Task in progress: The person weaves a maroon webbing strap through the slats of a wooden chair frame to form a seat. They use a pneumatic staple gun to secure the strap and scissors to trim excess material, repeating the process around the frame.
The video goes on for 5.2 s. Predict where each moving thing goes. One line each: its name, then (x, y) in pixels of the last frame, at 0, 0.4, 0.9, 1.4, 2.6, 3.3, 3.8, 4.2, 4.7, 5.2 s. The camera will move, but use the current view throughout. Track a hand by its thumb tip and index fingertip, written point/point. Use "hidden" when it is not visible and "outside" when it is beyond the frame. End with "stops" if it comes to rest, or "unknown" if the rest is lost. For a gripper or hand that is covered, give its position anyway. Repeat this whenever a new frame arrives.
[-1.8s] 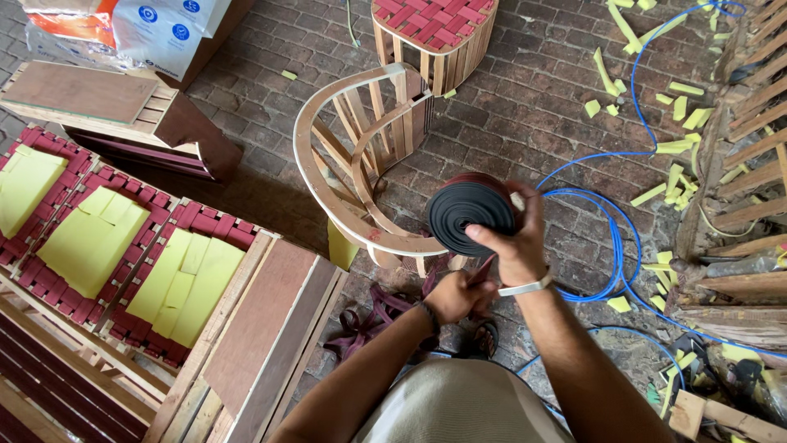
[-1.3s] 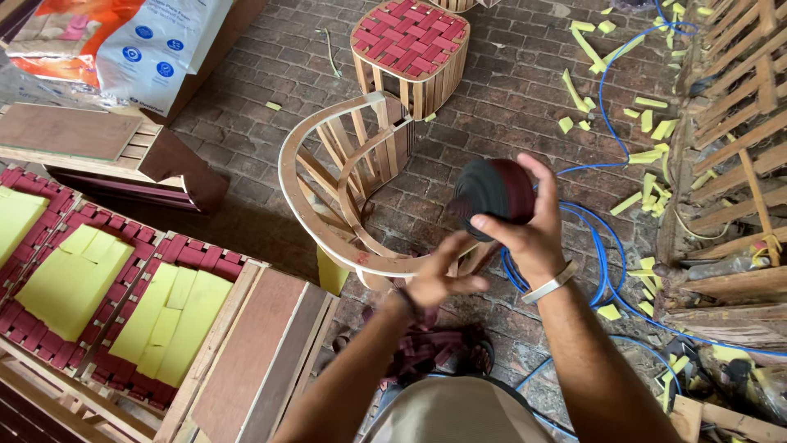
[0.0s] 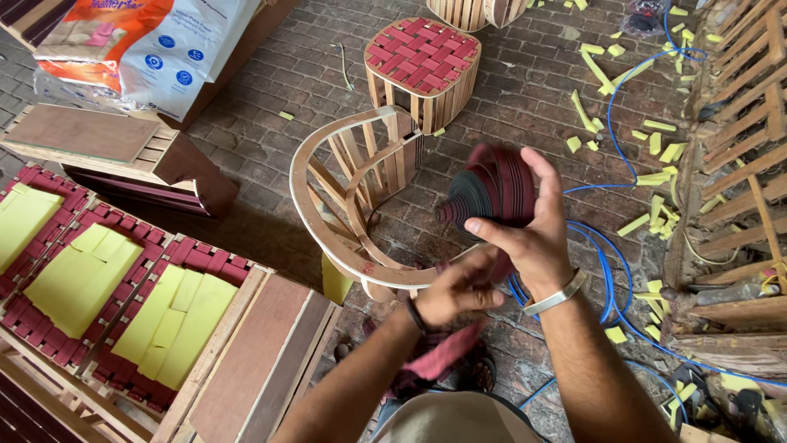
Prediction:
maroon webbing strap: (492, 194) (511, 205) (503, 197) (509, 195) (471, 248) (448, 301) (433, 273) (414, 315) (404, 400) (393, 332)
left hand: (490, 303)/(497, 260) (402, 338)/(386, 292) (420, 326)/(407, 292) (474, 308)/(475, 243) (463, 262)/(463, 255) (423, 249)/(429, 231) (414, 205)/(420, 195) (369, 237)/(372, 231) (421, 333)/(416, 322) outside
right hand: (472, 222)/(524, 147) (497, 223)/(553, 148) (496, 219)/(564, 141) (491, 211)/(560, 145) (506, 228)/(520, 181) (477, 358)/(476, 341) (459, 390)/(454, 365) (467, 400)/(468, 384) outside outside

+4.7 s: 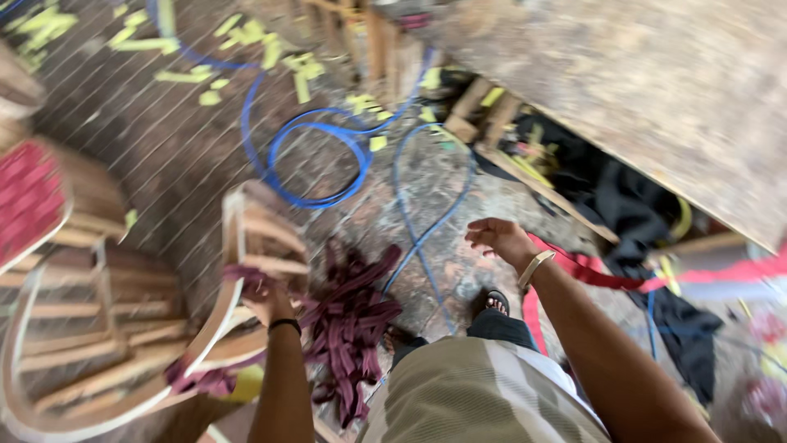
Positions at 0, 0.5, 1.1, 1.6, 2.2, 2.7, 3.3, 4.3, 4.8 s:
maroon webbing strap: (344, 320) (249, 317) (249, 317) (249, 317) (249, 317) (249, 317) (157, 266) (39, 195) outside
blue pneumatic staple gun: hidden (768, 312) (780, 309) (755, 261) outside outside outside outside outside
left hand: (269, 277)/(254, 280) (473, 240)/(472, 233) (464, 266)/(461, 260) (327, 299)/(330, 294) (195, 239)/(210, 236) (123, 228)/(133, 227) (68, 187)/(73, 215) (65, 172)/(67, 187) outside
right hand: (474, 235)/(471, 228) (693, 313)/(710, 314) (719, 318)/outside (692, 264)/(725, 267) (394, 53)/(424, 38) outside outside outside outside

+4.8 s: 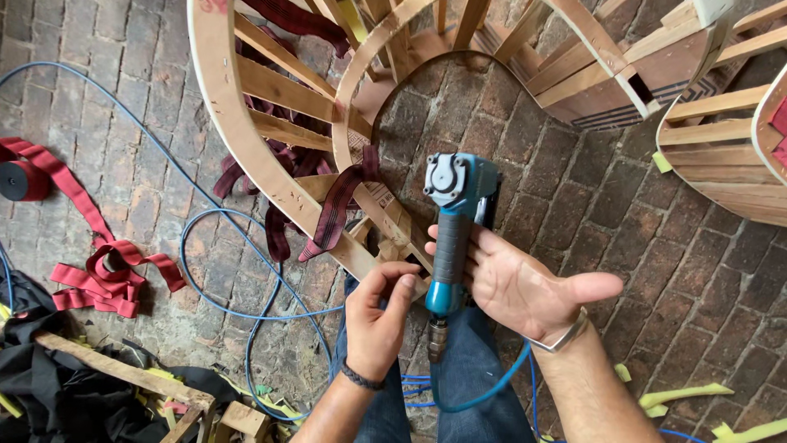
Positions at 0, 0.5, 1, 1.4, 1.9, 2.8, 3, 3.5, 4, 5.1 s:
maroon webbing strap: (334, 209) (334, 209) (334, 209) (334, 209) (375, 246) (406, 288) (394, 303) (382, 270) (388, 292) (398, 281)
blue pneumatic staple gun: (455, 221) (446, 201) (433, 194) (471, 238) (443, 259) (490, 243) (508, 239) (495, 236) (426, 273) (446, 294)
left hand: (411, 280)/(414, 270) (480, 304)/(492, 264) (465, 294)/(469, 279) (355, 231)/(324, 201) (380, 264)/(380, 264) (365, 351)/(365, 346) (337, 359)/(340, 355) (308, 317)/(313, 314) (401, 336)/(407, 323) (411, 246)/(413, 249)
right hand: (612, 292)/(446, 220) (505, 313)/(442, 212) (491, 308)/(432, 214) (447, 257)/(457, 261) (421, 277)/(429, 277) (460, 243)/(467, 235) (483, 229)/(490, 227) (468, 239)/(478, 237) (416, 291)/(405, 285) (410, 321)/(426, 302)

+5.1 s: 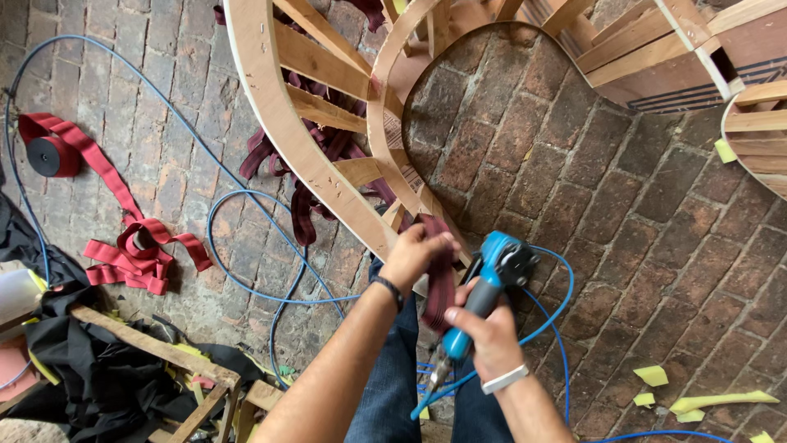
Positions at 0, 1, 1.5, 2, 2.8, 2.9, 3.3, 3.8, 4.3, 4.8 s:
maroon webbing strap: (439, 271) (411, 272) (425, 287) (436, 291) (448, 281) (448, 288) (461, 279) (432, 242) (441, 250) (455, 256)
blue pneumatic staple gun: (489, 285) (472, 215) (439, 208) (443, 206) (474, 240) (469, 235) (448, 226) (459, 232) (456, 241) (453, 236)
left hand: (448, 231)/(448, 234) (383, 285)/(388, 271) (378, 254)/(386, 248) (416, 231)/(419, 233) (420, 237)/(417, 243) (420, 237)/(417, 242) (420, 230)/(416, 234) (412, 251)/(413, 249) (480, 276)/(468, 284) (494, 262)/(503, 259)
right hand: (449, 314)/(465, 293) (443, 236)/(455, 227) (427, 237)/(449, 220) (427, 234)/(447, 219) (500, 244)/(487, 233) (495, 238)/(482, 228) (471, 224)/(450, 219) (479, 236)/(463, 228) (478, 250)/(458, 235) (478, 245)/(467, 233)

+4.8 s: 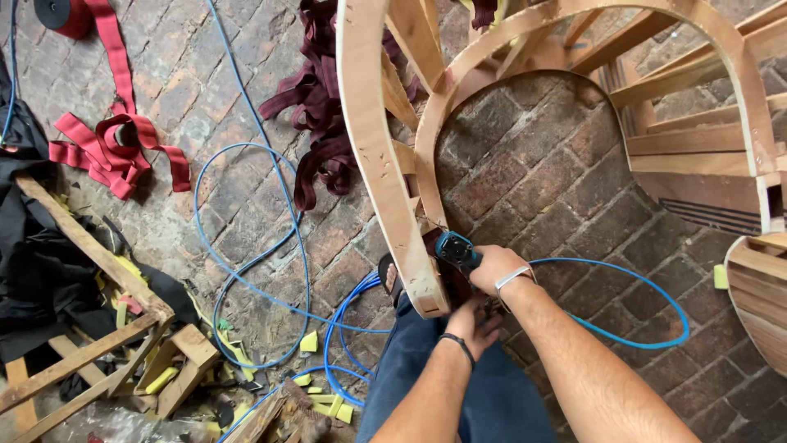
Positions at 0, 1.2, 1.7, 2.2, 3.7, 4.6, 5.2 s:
maroon webbing strap: (445, 273) (382, 243) (403, 242) (398, 238) (389, 229) (389, 230) (391, 241)
blue pneumatic staple gun: (460, 255) (463, 228) (461, 229) (453, 224) (472, 222) (460, 226) (458, 234)
left hand: (479, 295)/(487, 296) (351, 236)/(333, 226) (463, 279)/(453, 267) (453, 242)/(427, 232) (456, 246)/(437, 230) (459, 251)/(442, 235) (458, 255)/(440, 242)
right hand: (481, 274)/(474, 257) (477, 245)/(473, 230) (482, 241)/(474, 231) (471, 240)/(468, 228) (482, 232)/(487, 224) (468, 236)/(477, 227) (470, 242)/(474, 237)

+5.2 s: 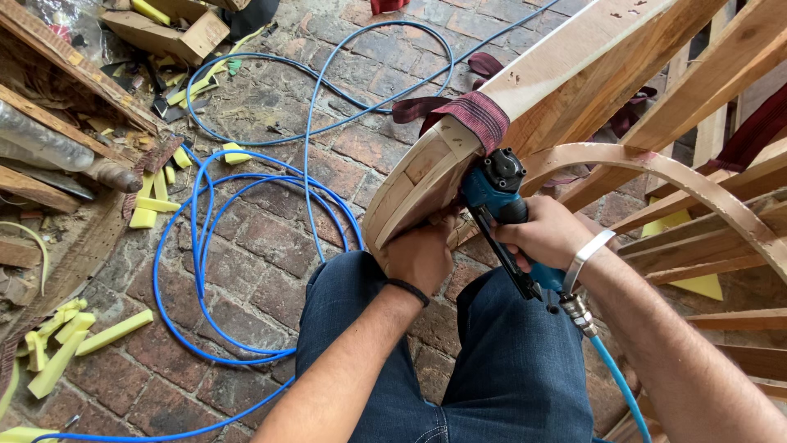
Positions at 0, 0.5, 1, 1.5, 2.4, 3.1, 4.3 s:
maroon webbing strap: (473, 119) (479, 117) (473, 117) (467, 124) (445, 144) (448, 149) (506, 126)
blue pneumatic staple gun: (507, 212) (508, 214) (506, 215) (514, 213) (546, 298) (553, 349) (553, 349)
left hand: (441, 240)/(456, 209) (444, 237)/(446, 233) (443, 234)/(445, 233) (445, 234)/(445, 233) (444, 232)/(447, 234) (451, 234)/(456, 233) (455, 235)/(453, 238)
right hand: (493, 234)/(501, 240) (494, 237)/(502, 242) (495, 238)/(501, 242) (500, 236)/(514, 242) (522, 339)/(529, 290) (674, 254)/(678, 231) (616, 37)/outside

